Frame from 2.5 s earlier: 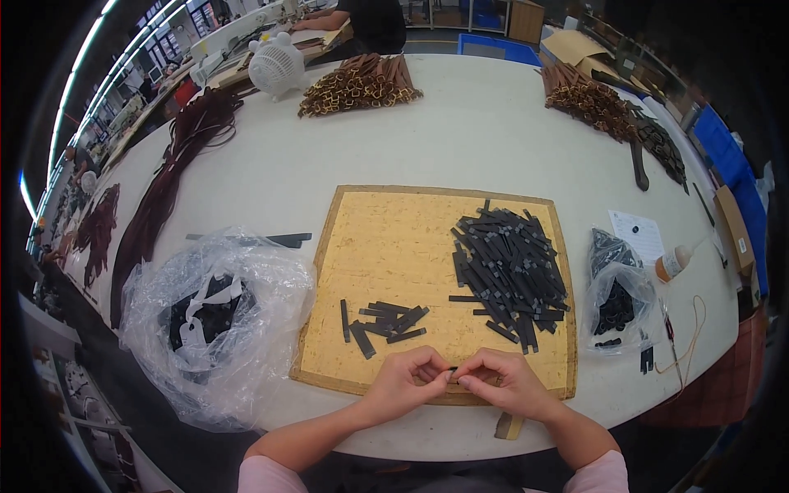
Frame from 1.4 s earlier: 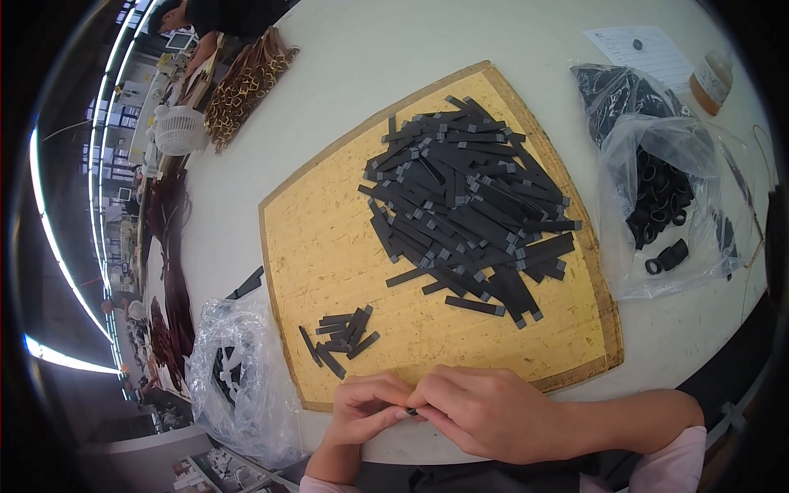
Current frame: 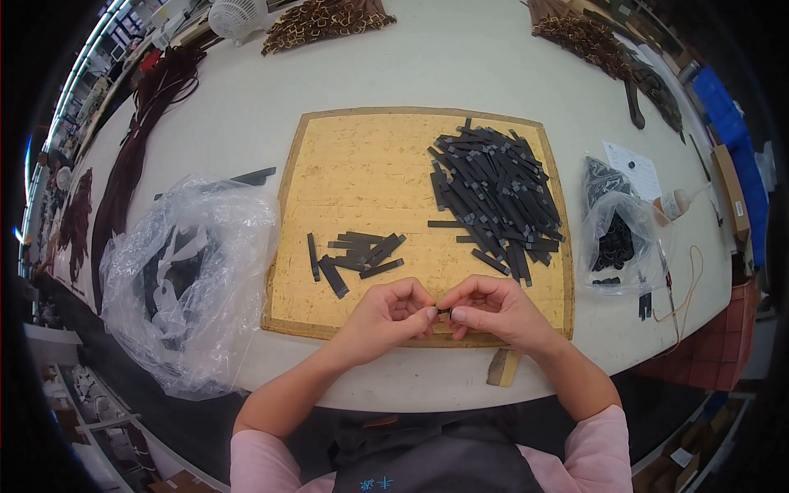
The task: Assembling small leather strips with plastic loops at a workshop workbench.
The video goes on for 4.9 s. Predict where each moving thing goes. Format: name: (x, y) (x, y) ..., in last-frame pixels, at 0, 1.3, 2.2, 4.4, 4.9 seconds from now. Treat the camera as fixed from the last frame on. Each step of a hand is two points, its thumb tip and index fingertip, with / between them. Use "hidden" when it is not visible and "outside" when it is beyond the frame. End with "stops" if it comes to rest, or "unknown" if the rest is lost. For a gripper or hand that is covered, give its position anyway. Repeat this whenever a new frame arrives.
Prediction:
short black leather strip: (443, 311) (439, 301) (435, 298) stops
left hand: (435, 314)/(432, 314) (433, 306)/(428, 307) (431, 300)/(427, 302) stops
right hand: (454, 311)/(441, 305) (444, 307)/(447, 304) (438, 297)/(446, 301) stops

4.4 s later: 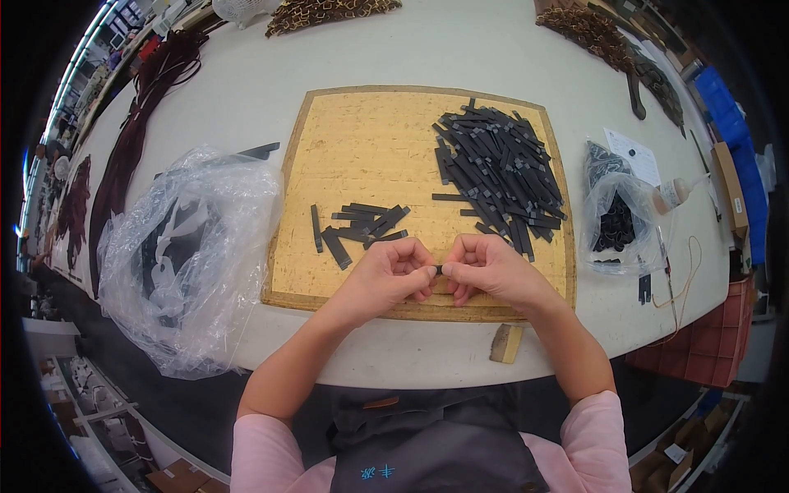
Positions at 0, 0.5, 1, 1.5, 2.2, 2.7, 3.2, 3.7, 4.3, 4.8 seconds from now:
short black leather strip: (439, 269) (439, 270) (439, 271) (448, 285) (446, 285) (448, 287) (449, 288) (450, 289) (449, 285) (457, 292)
left hand: (435, 270)/(433, 274) (435, 270)/(433, 275) (437, 273)/(432, 274) (437, 295)/(435, 286) (430, 294)/(436, 280) (424, 293)/(438, 279) (425, 291)/(440, 279) (427, 293)/(440, 281) (425, 288)/(440, 271) (440, 302)/(455, 285)
right hand: (442, 266)/(450, 273) (443, 267)/(450, 274) (441, 272)/(449, 275) (450, 294)/(458, 286) (454, 294)/(451, 278) (457, 294)/(459, 283) (458, 297)/(459, 285) (457, 298)/(459, 288) (454, 301)/(454, 282) (453, 301)/(454, 294)

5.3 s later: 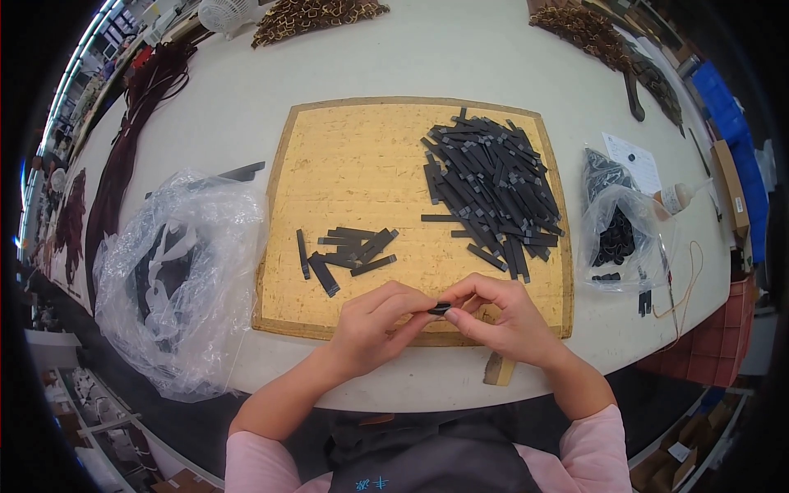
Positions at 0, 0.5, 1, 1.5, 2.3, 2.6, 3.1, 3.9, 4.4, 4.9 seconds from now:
short black leather strip: (439, 308) (445, 313) (438, 303) (440, 290) (439, 293) (437, 291) (440, 293) (452, 293) (447, 308) (442, 291)
left hand: (426, 316)/(432, 302) (427, 322)/(435, 311) (423, 311)/(430, 296) (430, 305)/(431, 292) (433, 305)/(434, 302) (432, 299)/(429, 300) (431, 302)/(430, 304) (439, 308)/(442, 292) (446, 320)/(443, 293) (434, 304)/(430, 286)
right hand: (451, 316)/(443, 301) (447, 321)/(448, 311) (458, 287)/(453, 285) (444, 303)/(446, 292) (444, 298)/(450, 297) (445, 295)/(447, 295) (443, 297)/(448, 297) (456, 285)/(456, 288) (459, 292)/(450, 304) (452, 293)/(446, 289)

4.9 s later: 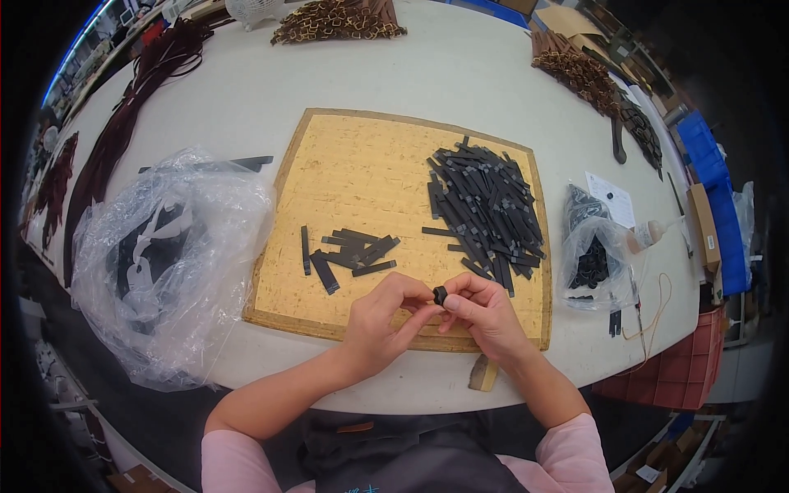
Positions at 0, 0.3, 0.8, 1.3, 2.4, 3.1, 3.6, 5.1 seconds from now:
short black leather strip: (374, 267) (374, 267) (374, 267) (374, 267) (374, 267) (375, 267) (375, 266) (430, 309)
left hand: (431, 308)/(431, 289) (424, 302)/(428, 293) (422, 300)/(422, 294) (421, 301)/(418, 302) (424, 296)/(420, 298) (380, 258)/(388, 241) (367, 260)/(369, 252) outside/(689, 453)
right hand: (448, 299)/(442, 295) (443, 302)/(441, 295) (437, 303)/(439, 297) (434, 308)/(435, 302) (432, 310)/(436, 292) (590, 261)/(593, 250) (392, 270)/(394, 260) (444, 311)/(430, 310)

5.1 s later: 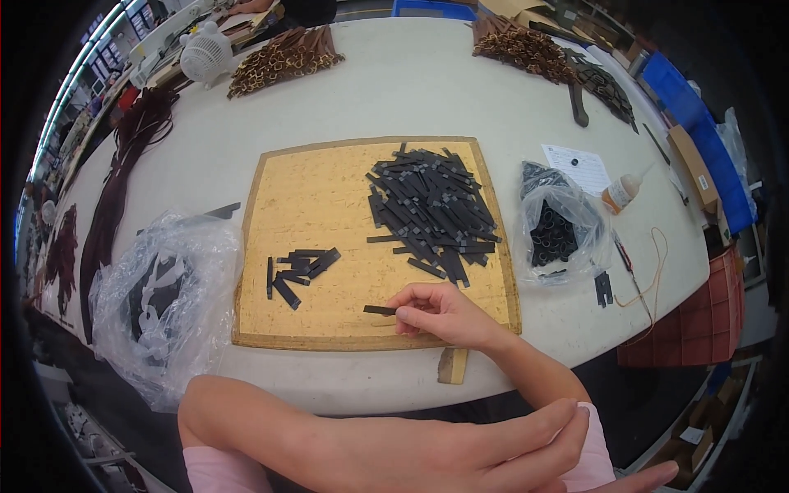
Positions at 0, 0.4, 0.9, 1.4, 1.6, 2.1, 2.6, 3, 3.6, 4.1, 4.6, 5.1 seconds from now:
short black leather strip: (383, 311) (375, 319) (376, 309) (375, 310) (386, 305) (370, 295) (370, 307) (379, 308) (373, 320) (368, 311) (378, 311) (368, 344)
left hand: outside/(657, 457) outside outside outside outside (331, 289)/(340, 286) (353, 306)/(348, 316) (373, 305)/(364, 312) (365, 321)/(356, 327) (360, 305)/(354, 316) (362, 307)/(357, 317) (376, 346)/(379, 334)
right hand: (398, 311)/(388, 312) (392, 318)/(383, 319) (392, 310)/(383, 311) (391, 311)/(382, 310) (399, 308)/(392, 307) (382, 297)/(385, 303) (382, 308)/(383, 309) (387, 310)/(391, 312) (380, 323)/(382, 323) (377, 313)/(379, 317) (394, 305)/(387, 311) (388, 333)/(385, 330)

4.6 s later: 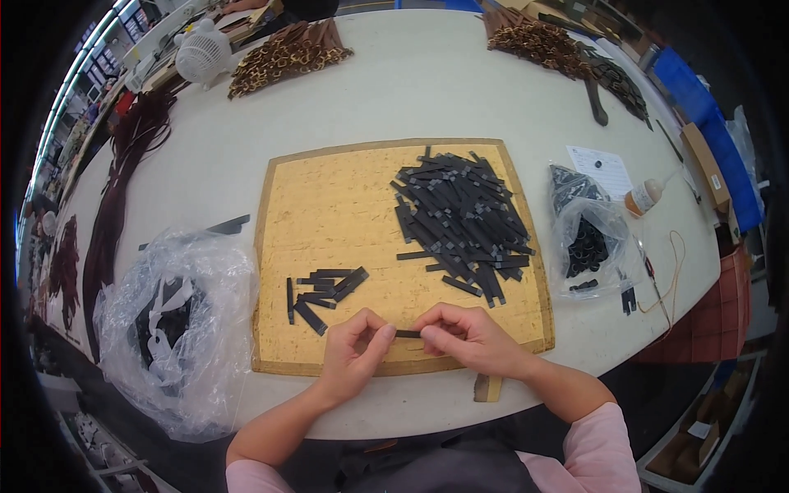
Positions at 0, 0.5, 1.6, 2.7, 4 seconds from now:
short black leather strip: (407, 334) (401, 370) (405, 356) (408, 338) (423, 322)
left hand: (390, 331)/(384, 341) (407, 372)/(410, 360) (408, 362)/(407, 358) (392, 345)/(397, 340) (409, 332)/(411, 325)
right hand: (425, 330)/(416, 334) (420, 359)/(415, 355) (413, 371)/(406, 345) (420, 345)/(421, 334) (428, 330)/(429, 317)

